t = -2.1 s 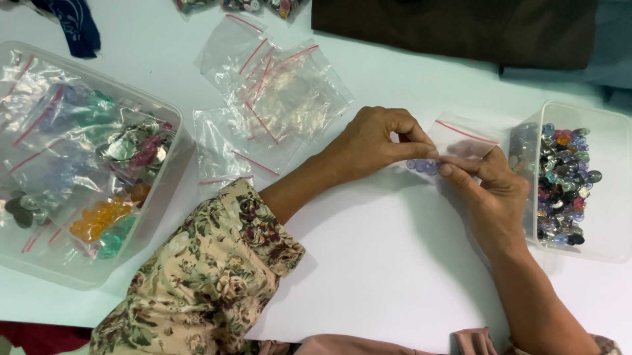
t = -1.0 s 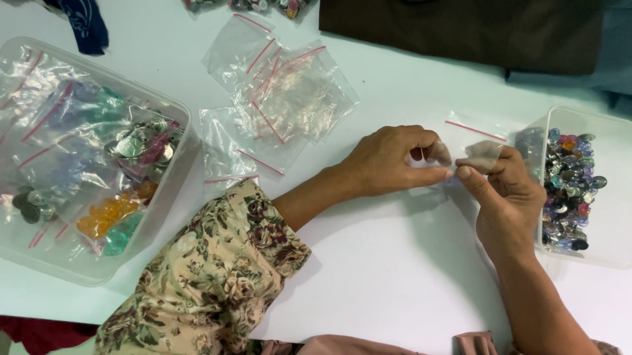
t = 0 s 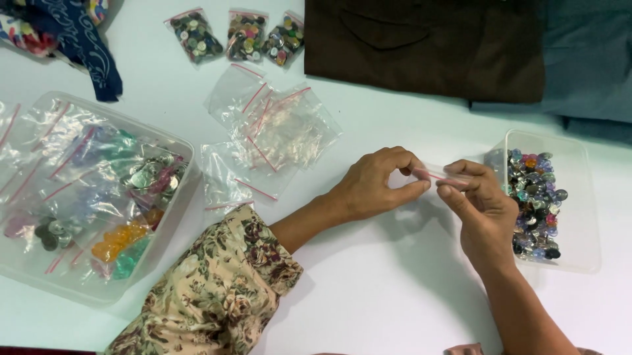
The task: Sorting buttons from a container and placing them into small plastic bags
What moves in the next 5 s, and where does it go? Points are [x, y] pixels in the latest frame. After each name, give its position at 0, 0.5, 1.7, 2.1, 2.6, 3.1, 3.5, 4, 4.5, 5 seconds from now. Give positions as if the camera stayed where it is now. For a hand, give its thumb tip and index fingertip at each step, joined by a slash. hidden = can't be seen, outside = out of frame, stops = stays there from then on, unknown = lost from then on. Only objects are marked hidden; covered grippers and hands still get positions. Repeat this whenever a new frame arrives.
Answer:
small zip bag of purple buttons: [434, 177] [438, 180] [430, 188] [431, 189] [432, 193] [433, 198] [439, 196] [435, 191] [422, 185] [424, 175]
left hand: [426, 187]/[422, 181] [426, 188]/[423, 184] [427, 187]/[421, 182] [429, 188]/[420, 186] [431, 187]/[421, 183] [430, 187]/[424, 183] [434, 198]/[430, 192] [430, 199]/[425, 190] [421, 191]/[415, 189] [416, 197]/[411, 186]
right hand: [444, 192]/[448, 186] [446, 189]/[450, 184] [449, 187]/[450, 183] [448, 189]/[449, 184] [410, 208]/[413, 198] [399, 213]/[402, 208] [409, 208]/[408, 206] [402, 210]/[405, 208] [408, 203]/[409, 198] [421, 193]/[419, 189]

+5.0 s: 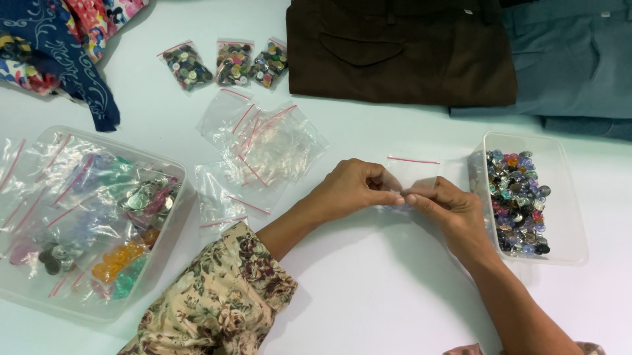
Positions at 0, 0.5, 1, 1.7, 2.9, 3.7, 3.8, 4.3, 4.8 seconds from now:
small zip bag of purple buttons: [410, 181] [401, 175] [408, 186] [410, 190] [229, 162] [8, 260] stops
left hand: [403, 203]/[398, 193] [396, 196]/[391, 186] [400, 200]/[396, 196] [409, 199]/[397, 198] [190, 206]/[201, 188] [67, 348]/[41, 297] outside/[33, 302] [386, 270]/[410, 267] [475, 214]/[477, 187]
right hand: [408, 200]/[407, 196] [411, 194]/[410, 189] [416, 193]/[418, 189] [416, 194]/[419, 193] [253, 178]/[238, 161] [106, 245]/[68, 265] [114, 244]/[81, 256] [422, 245]/[402, 229] [512, 239]/[510, 190]

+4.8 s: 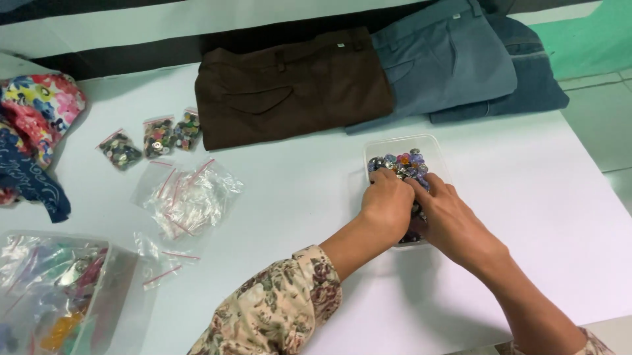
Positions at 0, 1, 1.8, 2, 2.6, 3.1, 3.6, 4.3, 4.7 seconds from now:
round dark brown button: hidden hidden hidden hidden [328, 187] [313, 198] stops
left hand: [396, 208]/[394, 183] [387, 181]/[404, 176] [387, 181]/[391, 186] [391, 182]/[388, 188] [298, 190]/[299, 198] [292, 193]/[296, 198] [363, 191]/[368, 189] [397, 188]/[391, 191] [381, 188]/[376, 188]
right hand: [418, 224]/[404, 182] [433, 172]/[427, 168] [417, 187]/[416, 176] [420, 184]/[412, 178] [332, 183]/[332, 181] [319, 191]/[319, 189] [406, 178]/[399, 172] [414, 188]/[411, 183] [404, 192]/[399, 183]

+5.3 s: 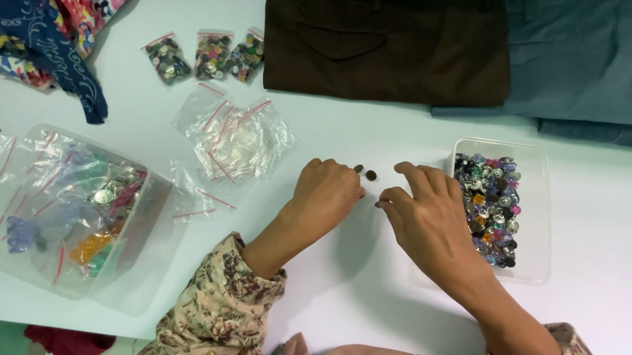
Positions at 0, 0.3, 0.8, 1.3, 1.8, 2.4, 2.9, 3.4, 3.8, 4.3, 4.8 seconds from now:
round dark brown button: [378, 204] [367, 196] stops
round dark brown button: hidden hidden hidden hidden hidden [392, 211] [348, 211] stops
round dark brown button: hidden hidden hidden hidden hidden [441, 215] [357, 219] stops
left hand: [357, 187]/[339, 199] [344, 183]/[343, 195] [341, 184]/[343, 193] [431, 198]/[430, 196] [450, 194]/[455, 193] [387, 209]/[382, 207] [341, 212]/[339, 208] [333, 205]/[331, 201] [333, 201]/[333, 193] [422, 210]/[423, 203] [458, 210]/[457, 217]
right hand: [384, 203]/[388, 199] [373, 195]/[377, 193] [377, 196]/[381, 190] [502, 207]/[501, 193] [477, 209]/[481, 205] [444, 222]/[450, 209] [361, 223]/[359, 212] [355, 219]/[355, 202] [365, 232]/[361, 218] [470, 226]/[467, 213] [482, 225]/[493, 238]

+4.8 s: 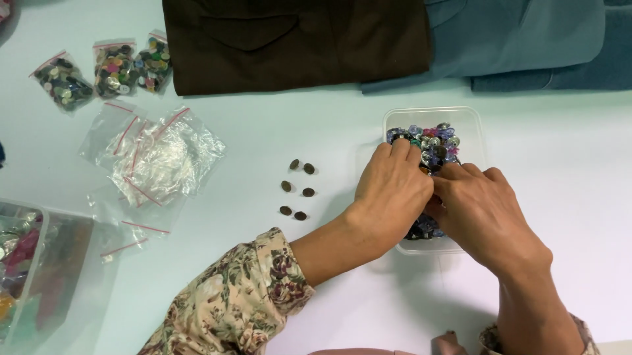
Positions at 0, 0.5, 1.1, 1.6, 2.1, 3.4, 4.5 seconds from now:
round dark brown button: hidden hidden hidden [301, 245] [293, 227] stops
left hand: [404, 189]/[405, 196] [404, 192]/[406, 198] [372, 208]/[376, 204] [270, 237]/[267, 239] [287, 223]/[288, 215] [393, 210]/[397, 221] [419, 203]/[418, 216]
right hand: [428, 201]/[441, 212] [433, 206]/[443, 214] [408, 195]/[407, 183] [298, 255]/[298, 246] [315, 244]/[312, 227] [441, 204]/[436, 190] [445, 206]/[446, 197]

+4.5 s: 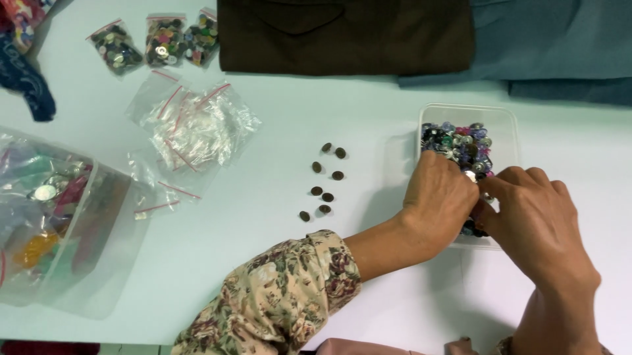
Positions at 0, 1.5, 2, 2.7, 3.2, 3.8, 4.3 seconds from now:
empty clear zip bag with red strip: [153, 183] [153, 183] [153, 183] [149, 186] [173, 234] [258, 166] [299, 145]
empty clear zip bag with red strip: [186, 175] [186, 175] [186, 175] hidden hidden [269, 164] [227, 131]
left hand: [451, 199]/[449, 212] [298, 241]/[292, 234] [282, 242]/[280, 239] [141, 271]/[121, 255] [173, 268]/[128, 252] [256, 204]/[234, 157] [203, 122]/[199, 124]
right hand: [478, 204]/[479, 196] [322, 255]/[326, 249] [326, 254]/[329, 243] [171, 216]/[158, 210] [174, 252]/[176, 249] [279, 194]/[273, 187] [322, 172]/[317, 163]

